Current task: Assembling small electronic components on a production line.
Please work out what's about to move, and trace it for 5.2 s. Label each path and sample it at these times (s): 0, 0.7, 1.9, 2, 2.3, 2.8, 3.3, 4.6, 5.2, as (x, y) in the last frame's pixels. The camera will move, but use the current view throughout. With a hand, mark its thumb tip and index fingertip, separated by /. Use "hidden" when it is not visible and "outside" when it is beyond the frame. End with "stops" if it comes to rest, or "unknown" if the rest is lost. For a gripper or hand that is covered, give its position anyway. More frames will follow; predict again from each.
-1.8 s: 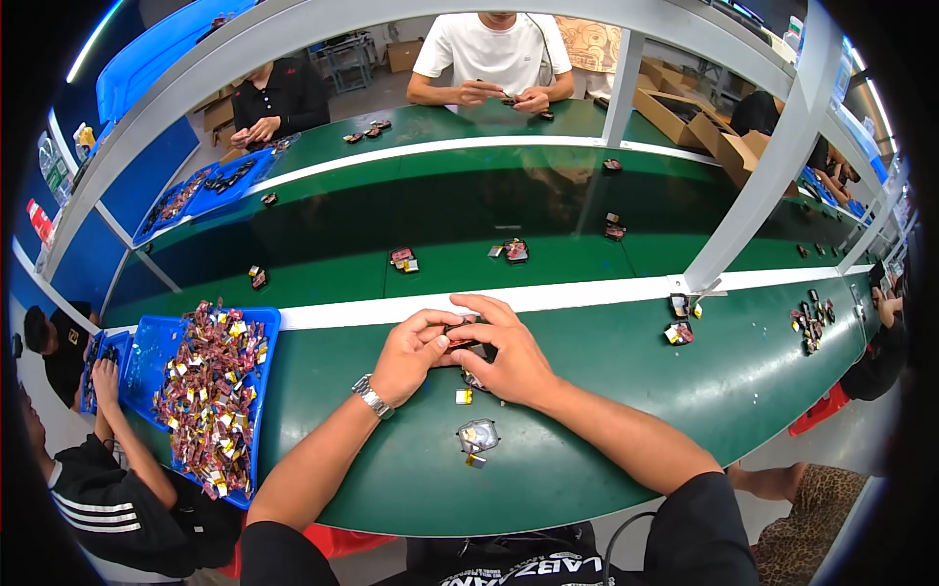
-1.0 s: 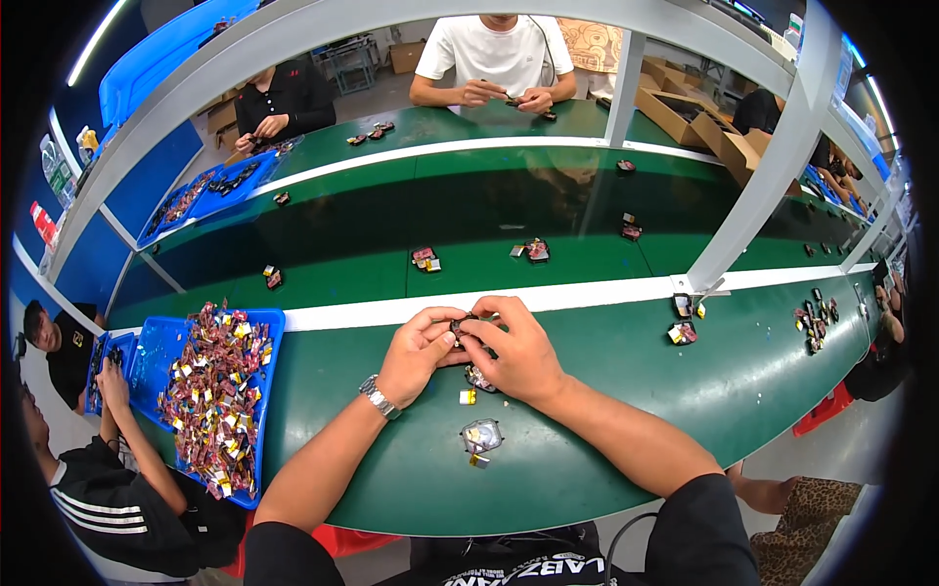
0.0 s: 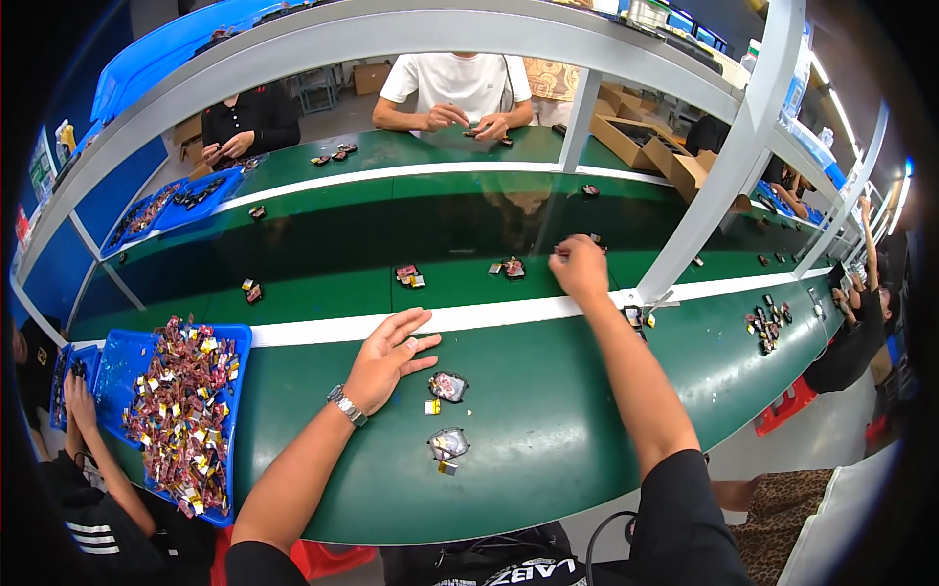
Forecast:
black watch case with red circuit board: (562, 252) hidden (585, 265) stops
black watch case with red circuit board: (599, 245) (553, 228) (409, 327) (413, 328) (418, 334) stops
black watch case with red circuit board: (514, 268) (514, 268) (461, 358) stops
left hand: (413, 339)/(417, 310) (410, 336)/(423, 323) (417, 348)/(411, 307) (419, 349)/(414, 310) (423, 357)/(419, 316) (419, 353)/(418, 317) (414, 351)/(419, 324) (409, 341)/(414, 321) (405, 341)/(409, 326)
right hand: (557, 258)/(560, 253) (551, 238)/(556, 217) (465, 371)/(449, 343) (462, 362)/(443, 336) (433, 343)/(424, 327) (435, 352)/(431, 344) (432, 358)/(429, 353) (425, 352)/(420, 343) (425, 351)/(415, 340)

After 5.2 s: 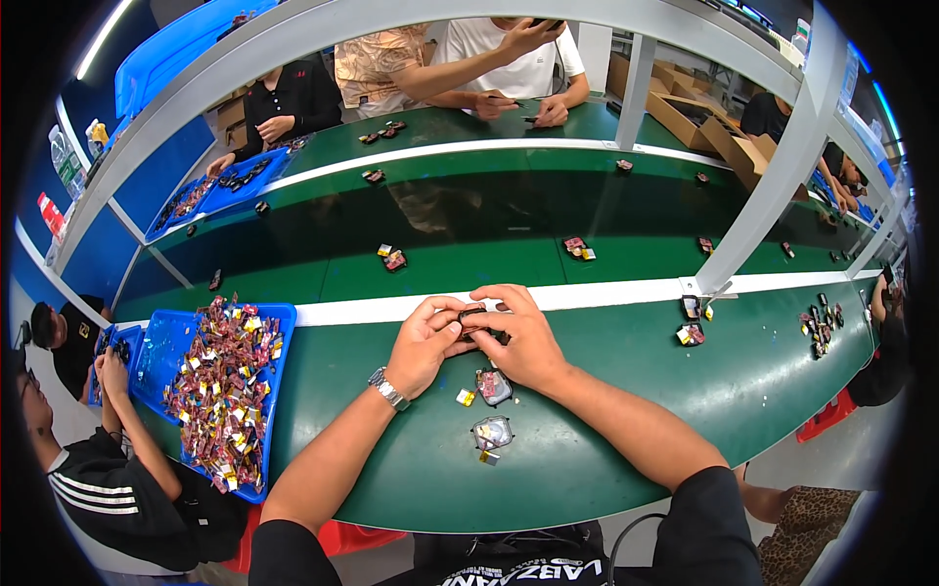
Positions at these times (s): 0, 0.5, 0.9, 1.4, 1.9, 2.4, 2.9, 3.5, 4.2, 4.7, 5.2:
black watch case with red circuit board: (472, 319) (477, 318) (467, 320) (456, 327) (460, 327) (503, 278) (599, 251) stops
black watch case with red circuit board: (575, 246) (575, 246) (575, 246) (575, 246) (575, 246) (575, 246) (629, 244) (432, 326) (453, 330) (670, 233) (667, 250)
black watch case with red circuit board: (395, 261) (395, 261) (395, 261) (395, 261) (395, 261) (395, 261) (395, 261) (395, 261) (395, 261) (395, 261) (484, 254)
left hand: (458, 322)/(462, 306) (457, 324)/(459, 306) (457, 321)/(462, 302) (461, 322)/(463, 304) (460, 321)/(465, 304) (451, 311)/(451, 281) (461, 315)/(470, 294) (467, 322)/(476, 299) (465, 321)/(475, 305) (474, 327)/(488, 313) (461, 320)/(471, 309)
right hand: (477, 333)/(467, 321) (476, 334)/(469, 321) (474, 330)/(469, 319) (477, 327)/(473, 317) (482, 325)/(476, 314) (503, 280)/(507, 257) (623, 251)/(646, 230) (484, 335)/(487, 296) (479, 341)/(476, 313) (672, 231)/(673, 222) (500, 262)/(527, 236)

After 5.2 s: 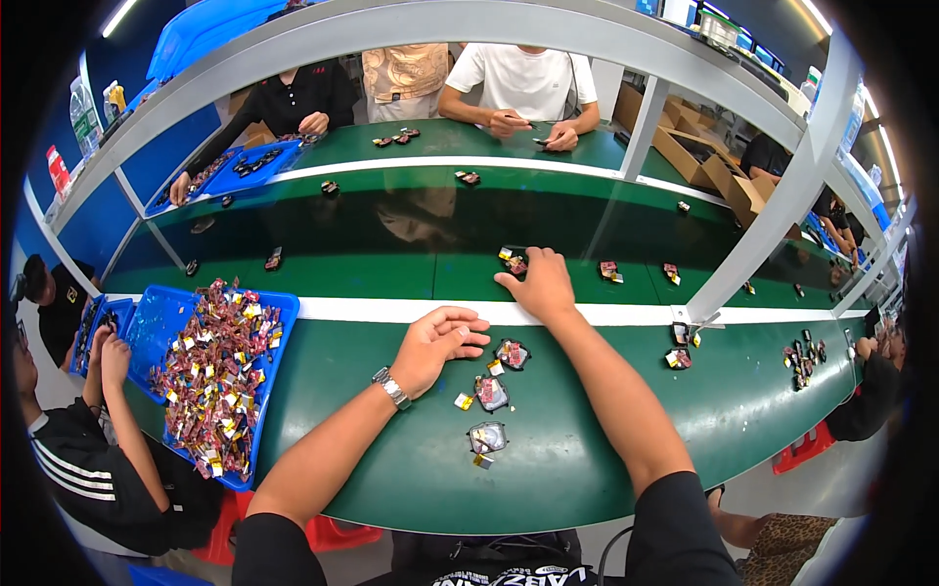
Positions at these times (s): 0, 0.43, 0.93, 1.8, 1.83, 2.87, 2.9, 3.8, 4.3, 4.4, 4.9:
black watch case with red circuit board: (515, 264) (469, 343) (469, 324) (475, 324) (475, 324) (484, 327) (485, 325) (501, 321) (500, 322) (500, 322) (508, 318)
right hand: (503, 277)/(530, 255) (492, 359)/(473, 320) (482, 350)/(485, 338) (483, 348)/(482, 340) (482, 346)/(482, 339) (477, 343)/(477, 336) (475, 343)/(475, 335) stops

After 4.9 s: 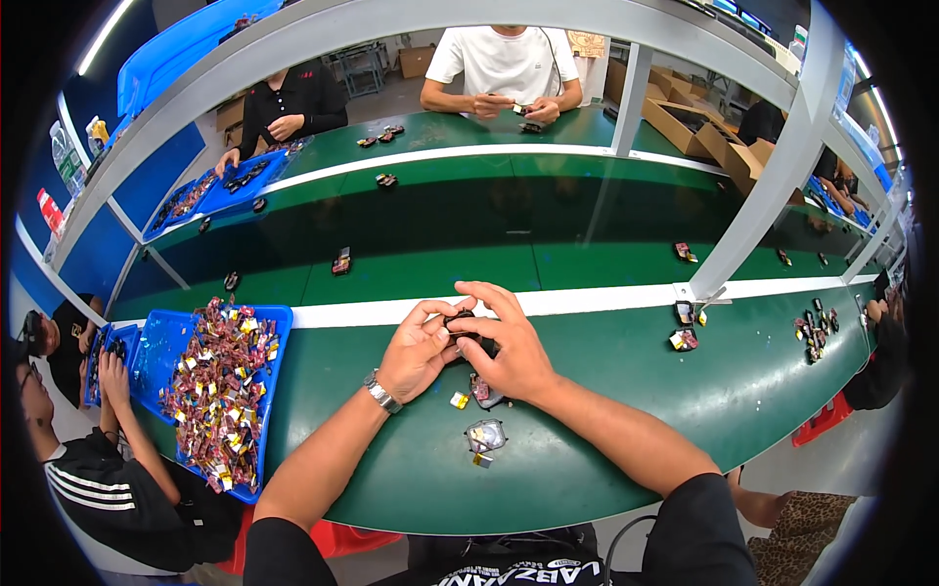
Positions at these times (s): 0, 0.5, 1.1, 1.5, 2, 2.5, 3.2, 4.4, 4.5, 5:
black watch case with red circuit board: hidden hidden hidden (510, 347) (506, 347) (469, 335) stops
black watch case with red circuit board: (459, 324) (445, 327) (447, 327) (576, 235) (665, 249) stops
left hand: (446, 330)/(452, 312) (451, 326)/(458, 308) (454, 325)/(461, 306) (444, 313)/(455, 283) (458, 325)/(467, 308) (458, 327)/(471, 309) (466, 344)/(474, 315) (461, 333)/(471, 315) stops
right hand: (466, 342)/(459, 328) (469, 332)/(468, 321) (465, 337)/(468, 319) (566, 242)/(574, 235) (515, 366)/(509, 324) (492, 354)/(470, 322) (479, 341)/(478, 336) (476, 342)/(471, 333) stops

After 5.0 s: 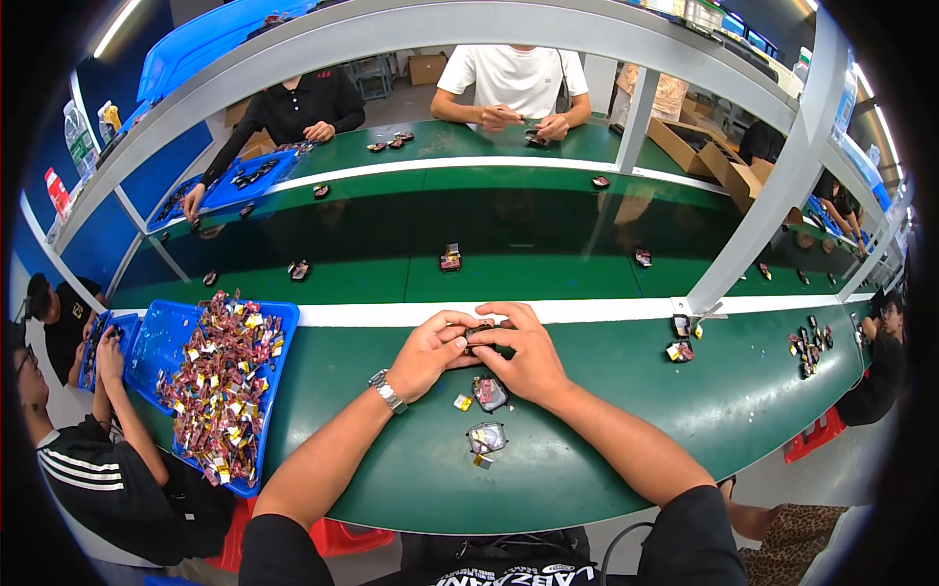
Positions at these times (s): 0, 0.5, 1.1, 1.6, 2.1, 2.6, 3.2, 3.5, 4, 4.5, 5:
black watch case with red circuit board: (478, 337) (477, 338) (480, 335) (473, 335) (473, 338) (471, 337) (511, 308) (598, 256) (608, 262) stops
black watch case with red circuit board: (450, 261) (450, 261) (450, 261) (450, 261) (450, 261) (450, 261) (450, 261) (450, 261) (482, 303) (463, 332) (469, 337)
left hand: (466, 338)/(475, 324) (465, 340)/(475, 325) (463, 338)/(470, 323) (465, 337)/(475, 320) (468, 339)/(477, 324) (468, 338)/(477, 322) (457, 327)/(459, 296) (467, 328)/(476, 306) (446, 308)/(471, 312) (465, 334)/(476, 311) (468, 345)/(476, 318)
right hand: (481, 348)/(475, 337) (480, 350)/(473, 339) (479, 351)/(469, 337) (482, 345)/(481, 334) (489, 351)/(482, 337) (490, 348)/(484, 334) (508, 313)/(506, 294) (585, 261)/(592, 256) (505, 311)/(508, 273) (488, 342)/(483, 327) (485, 342)/(484, 337)

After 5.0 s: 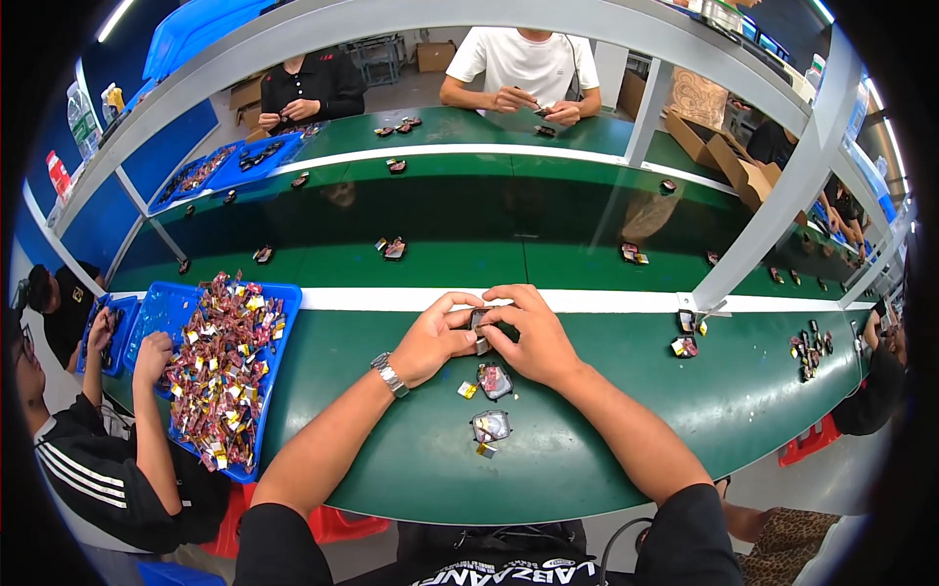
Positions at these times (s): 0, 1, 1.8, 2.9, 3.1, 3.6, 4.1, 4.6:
black watch case with red circuit board: (481, 322) (492, 322) (490, 320) (489, 321) (485, 321) (482, 322) (485, 325) (507, 293)
left hand: (474, 332)/(482, 305) (468, 322)/(478, 308) (467, 321)/(474, 309) (468, 320)/(475, 306) (468, 321)/(475, 307) (472, 320)/(476, 308) (474, 322)/(479, 308) (463, 310)/(463, 292)
right hand: (491, 330)/(490, 324) (483, 335)/(477, 326) (481, 335)/(474, 324) (485, 333)/(479, 319) (488, 332)/(486, 322) (484, 332)/(485, 322) (482, 329)/(484, 317) (503, 284)/(504, 277)

